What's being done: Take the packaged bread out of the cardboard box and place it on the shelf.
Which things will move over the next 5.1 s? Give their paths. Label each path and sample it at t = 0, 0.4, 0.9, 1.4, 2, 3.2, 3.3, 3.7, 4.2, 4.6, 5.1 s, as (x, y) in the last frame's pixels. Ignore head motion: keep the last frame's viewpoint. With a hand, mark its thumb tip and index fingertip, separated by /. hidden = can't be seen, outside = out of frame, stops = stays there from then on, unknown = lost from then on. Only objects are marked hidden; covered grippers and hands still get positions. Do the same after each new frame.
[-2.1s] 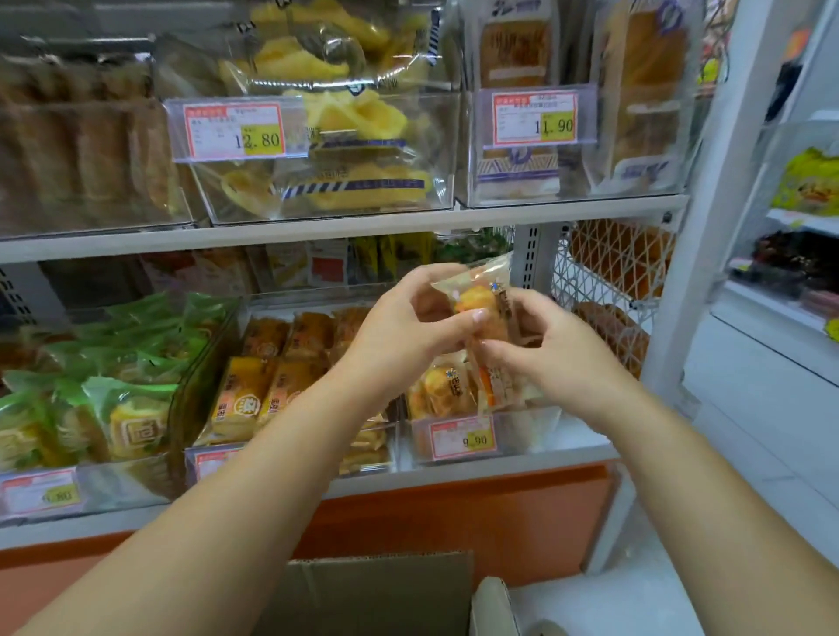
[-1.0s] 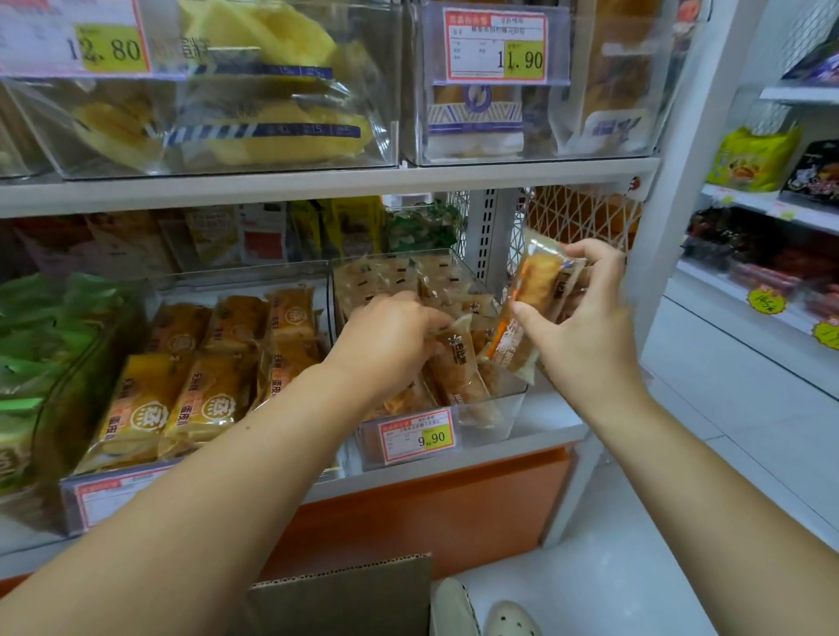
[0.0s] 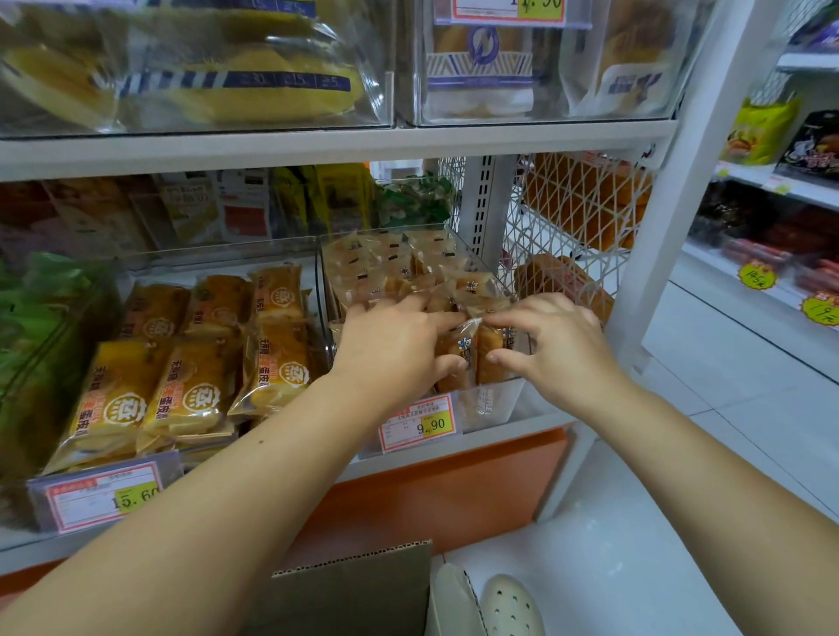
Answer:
yellow-orange packaged bread: hidden hidden outside outside outside (116, 373) (134, 293) (144, 305) (155, 296) stops
left hand: (468, 351)/(465, 300) (404, 348)/(411, 285) outside outside outside (11, 495)/(31, 409) (48, 479)/(67, 405) (71, 484)/(72, 415) outside outside (104, 558)/(123, 454)
right hand: (485, 348)/(479, 310) (506, 325)/(507, 274) outside outside outside (91, 340)/(145, 309) (108, 269)/(167, 249) (120, 275)/(162, 260) (38, 315)/(63, 285) outside (233, 436)/(227, 395)

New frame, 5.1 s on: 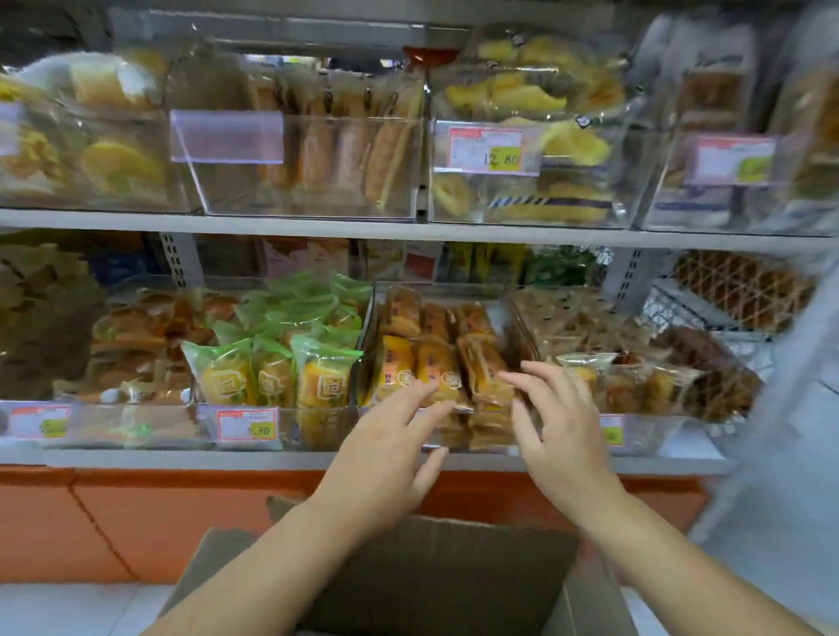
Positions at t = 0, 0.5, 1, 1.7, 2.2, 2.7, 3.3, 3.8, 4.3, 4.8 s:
left hand: (447, 448)/(456, 395) (593, 354)/(584, 334) (576, 329)/(572, 307) (553, 335)/(541, 310) (545, 347)/(535, 319) stops
right hand: (521, 397)/(505, 376) (600, 360)/(592, 353) (610, 323)/(603, 303) (594, 343)/(583, 308) (597, 349)/(586, 324) (570, 342)/(559, 320) (564, 322)/(551, 305) (554, 311)/(552, 290) (554, 307)/(558, 293) (560, 289)/(558, 287)

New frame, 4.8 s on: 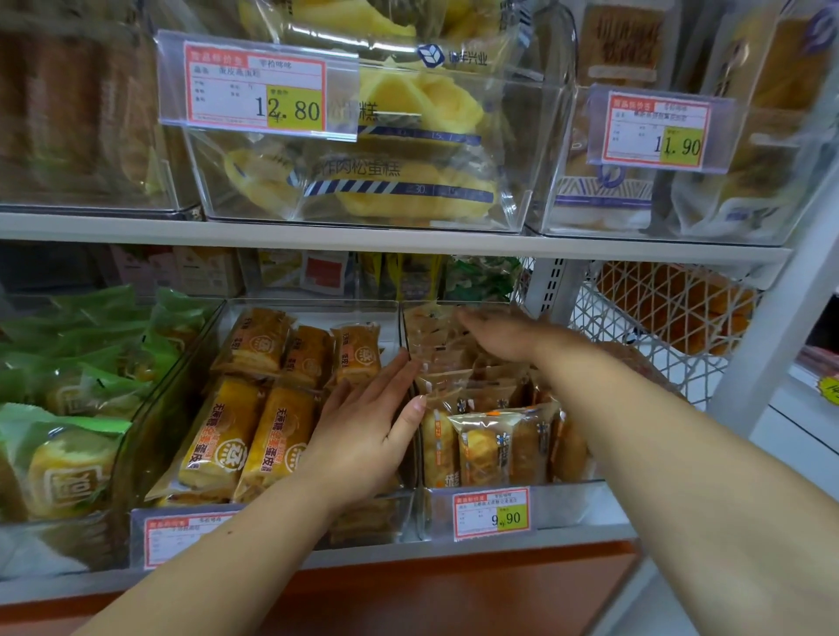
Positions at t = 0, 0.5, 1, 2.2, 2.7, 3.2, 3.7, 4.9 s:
left hand: (421, 394)/(420, 353) (422, 396)/(420, 353) (423, 397)/(421, 355) (340, 433)/(336, 368) (237, 455)/(264, 401) (277, 384)/(276, 341) (164, 415)/(172, 363) (129, 450)/(138, 402)
right hand: (458, 307)/(463, 302) (518, 335)/(511, 317) (526, 387)/(515, 354) (489, 406)/(497, 358) (264, 434)/(277, 384) (296, 376)/(306, 351) (270, 395)/(289, 353) (250, 433)/(280, 390)

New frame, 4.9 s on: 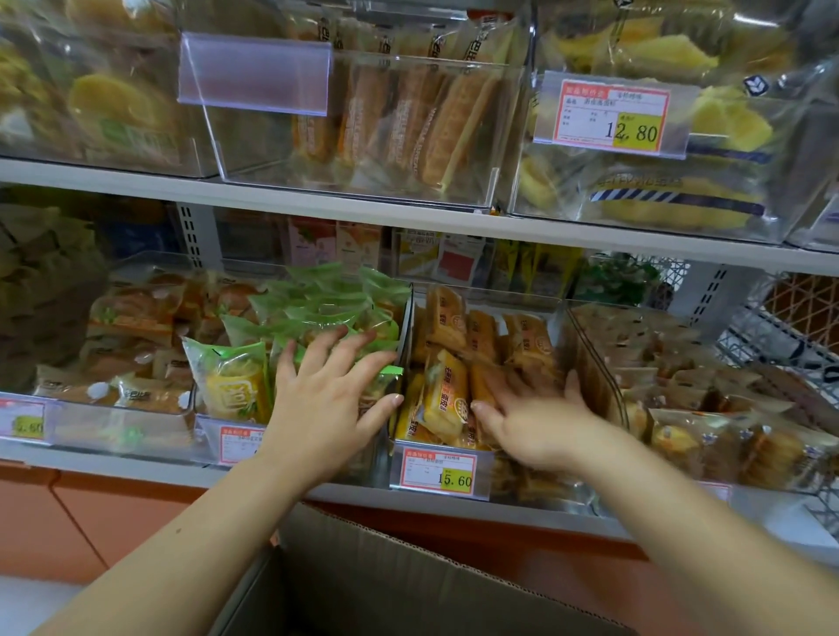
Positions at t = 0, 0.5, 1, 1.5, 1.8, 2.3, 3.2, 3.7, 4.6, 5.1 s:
left hand: (395, 394)/(386, 358) (393, 393)/(385, 358) (393, 395)/(385, 359) (271, 323)/(271, 286) (229, 337)/(256, 311) (188, 322)/(192, 298) (194, 357)/(226, 346) (199, 358)/(225, 349) (214, 365)/(224, 354) (214, 367)/(224, 356)
right hand: (473, 396)/(480, 365) (490, 374)/(507, 344) (471, 344)/(490, 323) (365, 322)/(378, 286) (278, 350)/(295, 309) (251, 352)/(280, 301) (271, 351)/(298, 312) (268, 318)/(277, 302) (312, 315)/(331, 296) (336, 299)/(365, 282)

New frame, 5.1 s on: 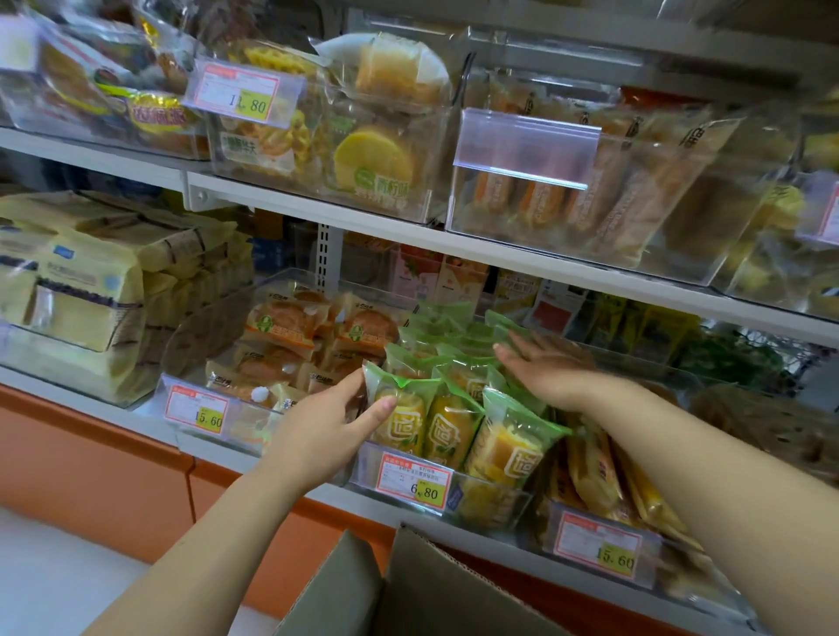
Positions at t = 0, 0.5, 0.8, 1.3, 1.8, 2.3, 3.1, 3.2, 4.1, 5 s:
left hand: (393, 396)/(390, 384) (310, 362)/(308, 329) (270, 354)/(279, 306) (288, 364)/(290, 312) (202, 344)/(180, 296) (199, 347)/(181, 295) (198, 347)/(182, 299) (198, 347)/(183, 298) (221, 343)/(191, 287) outside/(401, 536)
right hand: (493, 345)/(507, 330) (411, 314)/(424, 283) (290, 355)/(297, 304) (306, 386)/(312, 363) (304, 333)/(307, 289) (287, 310)/(294, 275) (367, 342)/(350, 299) (366, 340)/(352, 300) (294, 343)/(280, 289) outside/(589, 519)

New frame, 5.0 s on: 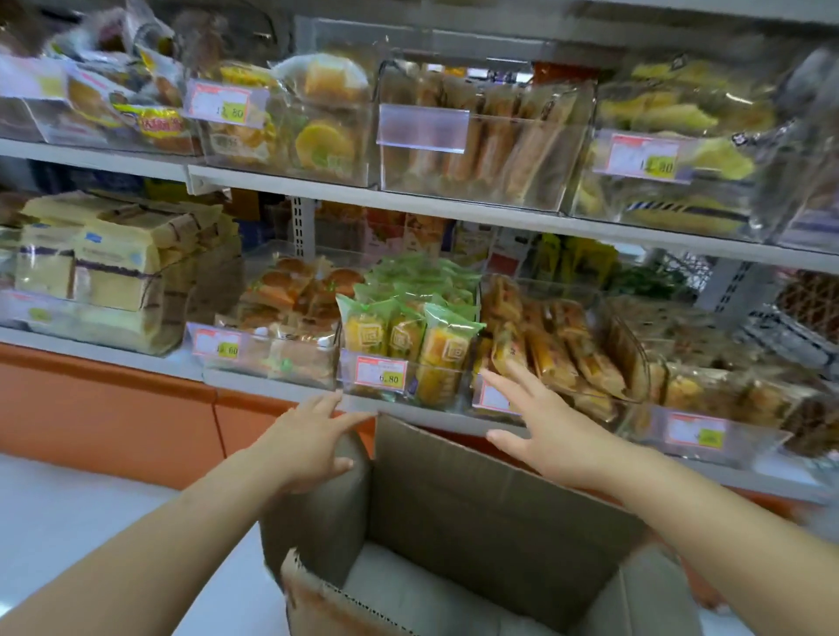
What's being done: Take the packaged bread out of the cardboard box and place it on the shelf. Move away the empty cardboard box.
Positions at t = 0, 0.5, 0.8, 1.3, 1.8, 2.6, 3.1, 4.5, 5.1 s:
open cardboard box: (465, 551) (481, 607) (489, 616) (395, 612) outside outside outside outside outside
left hand: (356, 459)/(372, 404) (322, 497)/(345, 454) (297, 505)/(354, 479) (119, 609)/(164, 514) outside/(22, 556) outside outside unknown
right hand: (486, 430)/(482, 363) (632, 602)/(627, 540) (653, 588)/(607, 521) (527, 547)/(511, 482) (439, 516)/(425, 463) (230, 498)/(196, 441) (95, 435)/(66, 391) outside outside

